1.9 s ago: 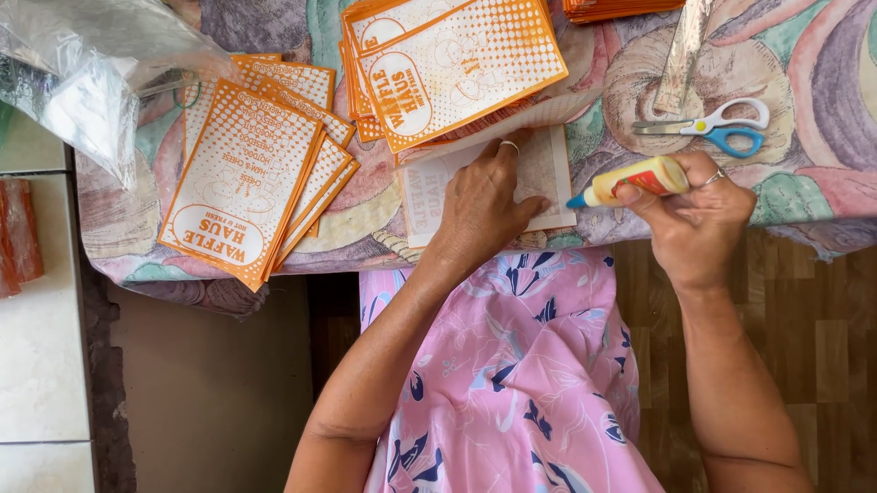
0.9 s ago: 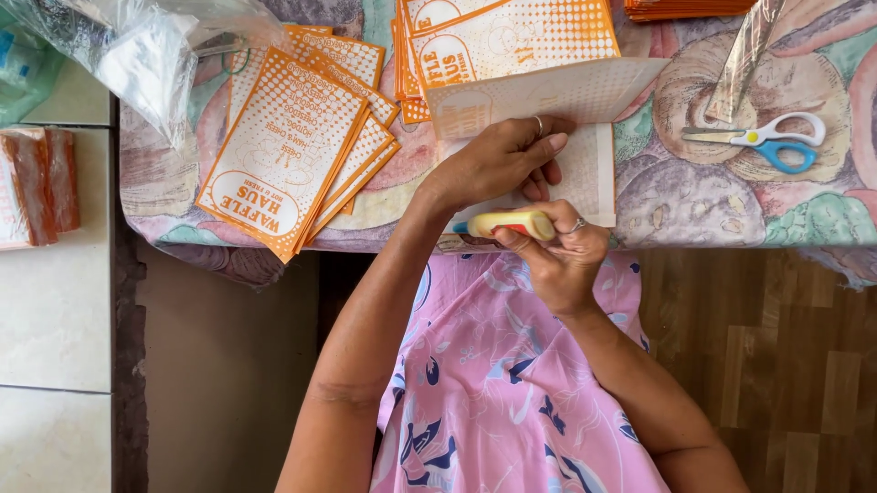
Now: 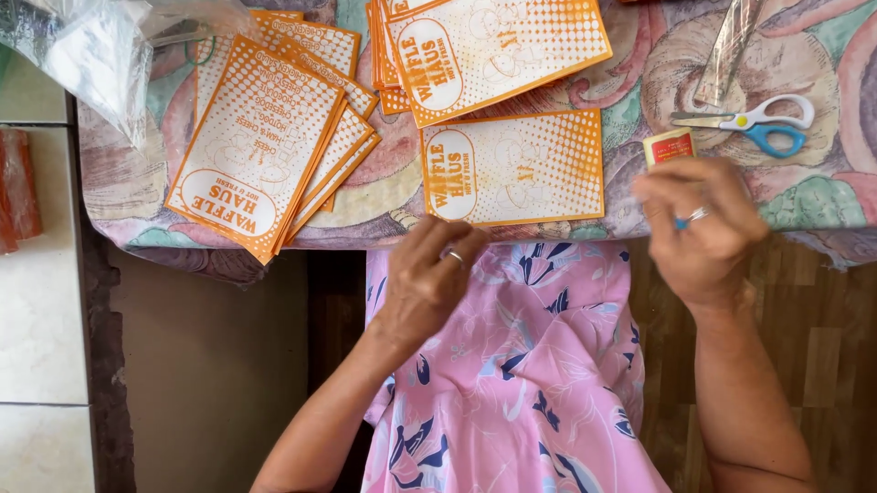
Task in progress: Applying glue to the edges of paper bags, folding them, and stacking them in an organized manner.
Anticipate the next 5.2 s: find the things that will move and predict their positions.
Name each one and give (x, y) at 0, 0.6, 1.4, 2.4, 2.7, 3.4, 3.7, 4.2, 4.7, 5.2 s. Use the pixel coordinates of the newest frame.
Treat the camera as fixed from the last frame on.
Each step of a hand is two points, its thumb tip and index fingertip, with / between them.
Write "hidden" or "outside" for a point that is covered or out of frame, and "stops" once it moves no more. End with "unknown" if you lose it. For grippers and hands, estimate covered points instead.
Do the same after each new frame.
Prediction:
orange and white paper bag: (513, 167) (512, 169) (513, 168) (512, 171) (511, 170) (510, 171) (514, 169) (516, 170) (470, 192) (261, 150)
orange and white paper bag: (499, 44) (499, 44) (499, 44) (499, 44) (499, 44) (499, 44) (499, 44) (497, 35) (505, 49) (520, 167)
left hand: (482, 241)/(487, 232) (461, 226)/(469, 206) (462, 226)/(469, 208) (603, 198)/(601, 167) (568, 181)/(545, 113) (527, 190)/(530, 140) (570, 194)/(510, 114) (541, 260)/(523, 135) (389, 231)/(421, 192) (431, 192)/(406, 166)
right hand: (648, 175)/(641, 179) (590, 210)/(572, 202) (618, 191)/(582, 192) (603, 215)/(585, 120) (597, 216)/(586, 121) (584, 202)/(584, 119) (583, 211)/(585, 118) (571, 121)/(580, 72) (570, 70)/(553, 75) (579, 178)/(573, 195)

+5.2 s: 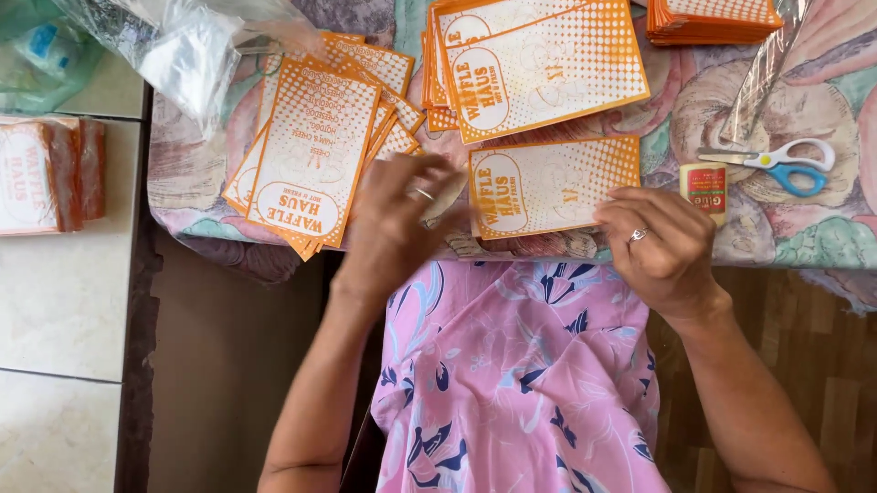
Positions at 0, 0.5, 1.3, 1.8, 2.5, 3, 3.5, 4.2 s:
glue bottle with blue tip: (703, 192) (703, 192) (699, 203) (670, 183) (665, 189) (648, 228) (516, 236) (694, 188)
orange and white paper bag: (555, 186) (556, 187) (530, 185) (522, 166) (522, 163) (521, 162) (525, 151) (526, 159)
left hand: (470, 203)/(451, 177) (516, 193)/(506, 195) (565, 212)/(562, 193) (575, 219)/(576, 149) (574, 229)/(571, 151) (569, 210)/(564, 161) (565, 156)/(545, 191) (572, 226)/(579, 211)
right hand: (608, 200)/(602, 215) (596, 231)/(628, 191) (681, 199)/(714, 174) (652, 187)/(686, 170) (646, 186)/(676, 184) (635, 227)/(664, 222) (501, 237)/(519, 231) (683, 169)/(713, 142)

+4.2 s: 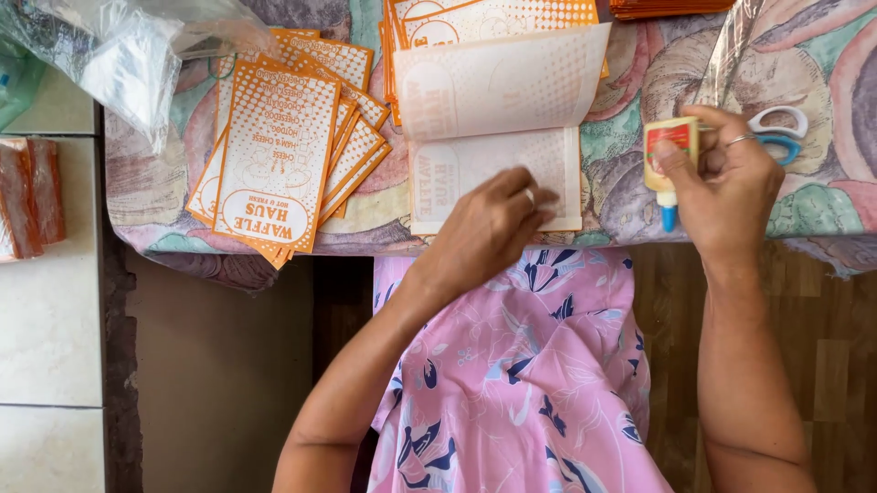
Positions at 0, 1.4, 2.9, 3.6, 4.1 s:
glue bottle with blue tip: (670, 162) (688, 145) stops
orange and white paper bag: (496, 144) (499, 180) stops
left hand: (549, 210)/(555, 194) (443, 233)/(451, 230) (468, 236)/(451, 231) (505, 175)/(506, 131) (461, 192)/(439, 144)
right hand: (660, 142)/(688, 113) (567, 225)/(563, 229) (568, 230)/(568, 144) (570, 231)/(568, 138) (575, 240)/(568, 131)

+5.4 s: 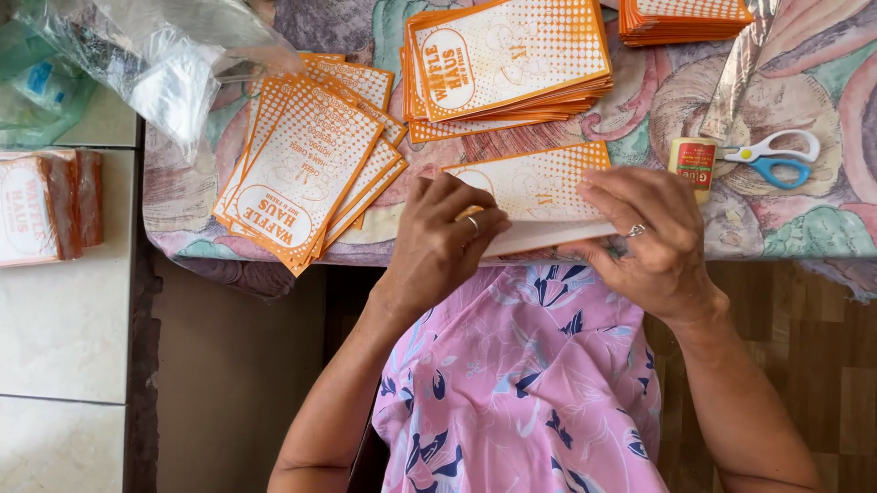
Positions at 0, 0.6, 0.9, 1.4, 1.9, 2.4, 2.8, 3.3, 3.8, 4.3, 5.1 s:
glue bottle with blue tip: (692, 167) (692, 167) (694, 174) (707, 172) (661, 139) (664, 202) (628, 224) (492, 244) (675, 178) (676, 168) (676, 168)
orange and white paper bag: (532, 196) (536, 198) (527, 187) (521, 190) (518, 168) (513, 169) (514, 162) (506, 158) (513, 196) stops
left hand: (510, 221)/(502, 220) (598, 257)/(600, 233) (575, 227)/(544, 236) (556, 198)/(533, 197) (576, 220)/(549, 148) (576, 221)/(549, 150) (553, 204)/(553, 167) (534, 169)/(526, 207) (547, 309)/(551, 302) (462, 254)/(469, 248) (452, 247)/(460, 243)
right hand: (567, 229)/(587, 197) (606, 208)/(589, 207) (668, 184)/(720, 146) (676, 178)/(717, 161) (631, 142)/(658, 145) (635, 208)/(662, 205) (603, 228)/(632, 221) (481, 244)/(498, 234) (677, 162)/(705, 136) (612, 225)/(596, 226) (586, 233)/(578, 236)

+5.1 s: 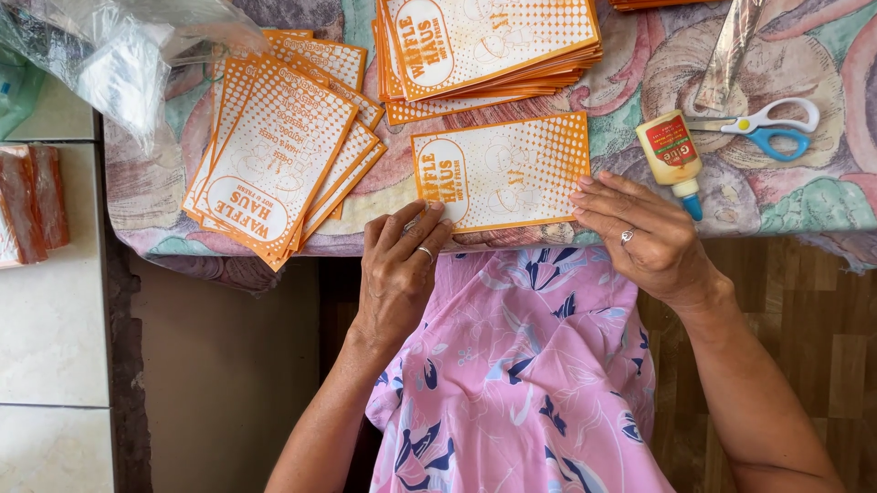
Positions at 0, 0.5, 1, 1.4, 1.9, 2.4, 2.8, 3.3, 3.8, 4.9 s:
orange and white paper bag: (502, 173) (502, 173) (504, 174) (502, 175) (501, 174) (501, 215) (280, 142) (257, 150) stops
orange and white paper bag: (493, 27) (493, 27) (493, 27) (493, 27) (493, 27) (487, 23) (514, 141) (526, 156) (508, 166) (495, 145)
left hand: (439, 234)/(447, 229) (441, 242)/(450, 228) (522, 196)/(498, 202) (533, 168)/(528, 115) (413, 185)/(412, 136) (454, 246)/(483, 214) (254, 129)/(208, 88) (476, 167)/(479, 163) (477, 144)/(473, 133) (556, 179)/(534, 196)
right hand: (580, 214)/(572, 218) (578, 206)/(574, 205) (589, 218)/(577, 119) (595, 218)/(575, 120) (587, 207)/(581, 124) (558, 56)/(549, 48) (581, 162)/(575, 169) (577, 197)/(632, 146) (595, 194)/(607, 183) (662, 141)/(701, 94)

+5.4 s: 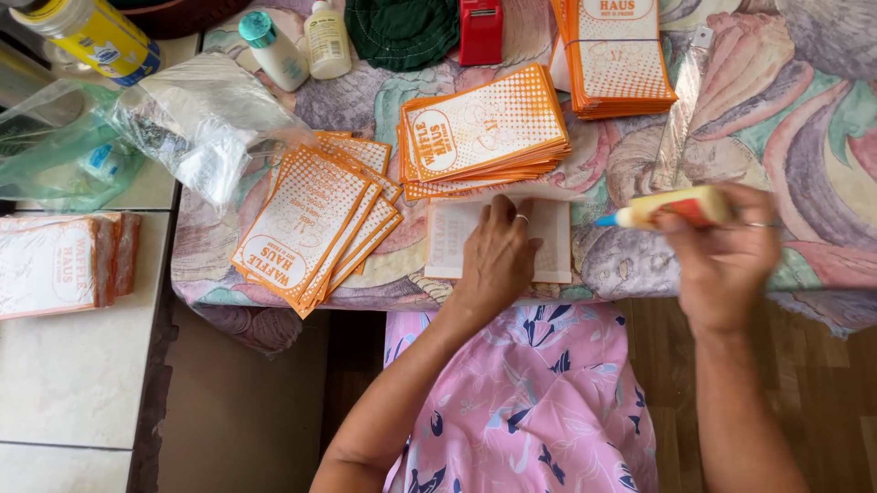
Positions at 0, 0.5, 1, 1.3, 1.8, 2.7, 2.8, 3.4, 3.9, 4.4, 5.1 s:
glue bottle with blue tip: (667, 210) (614, 211) (613, 224) (619, 257) (541, 270) (640, 217) stops
orange and white paper bag: (497, 233) (500, 227) (500, 226) (500, 224) (499, 210) (496, 237) (496, 238) stops
left hand: (534, 242)/(524, 212) (544, 256)/(541, 210) (543, 268)/(544, 207) (544, 269)/(546, 206) (533, 222)/(505, 249) (543, 270)/(538, 250) (541, 303)/(546, 290) (457, 282)/(464, 277) (461, 279)/(464, 267) (463, 279)/(466, 266) (506, 280)/(511, 263)
right hand: (671, 214)/(723, 198) (616, 211)/(634, 201) (615, 223)/(634, 214) (614, 257)/(634, 248) (539, 272)/(558, 267) (641, 199)/(662, 184) (637, 203)/(654, 176) (556, 276)/(548, 279) (552, 281)/(544, 279) (573, 281)/(557, 270) (561, 287)/(555, 221)

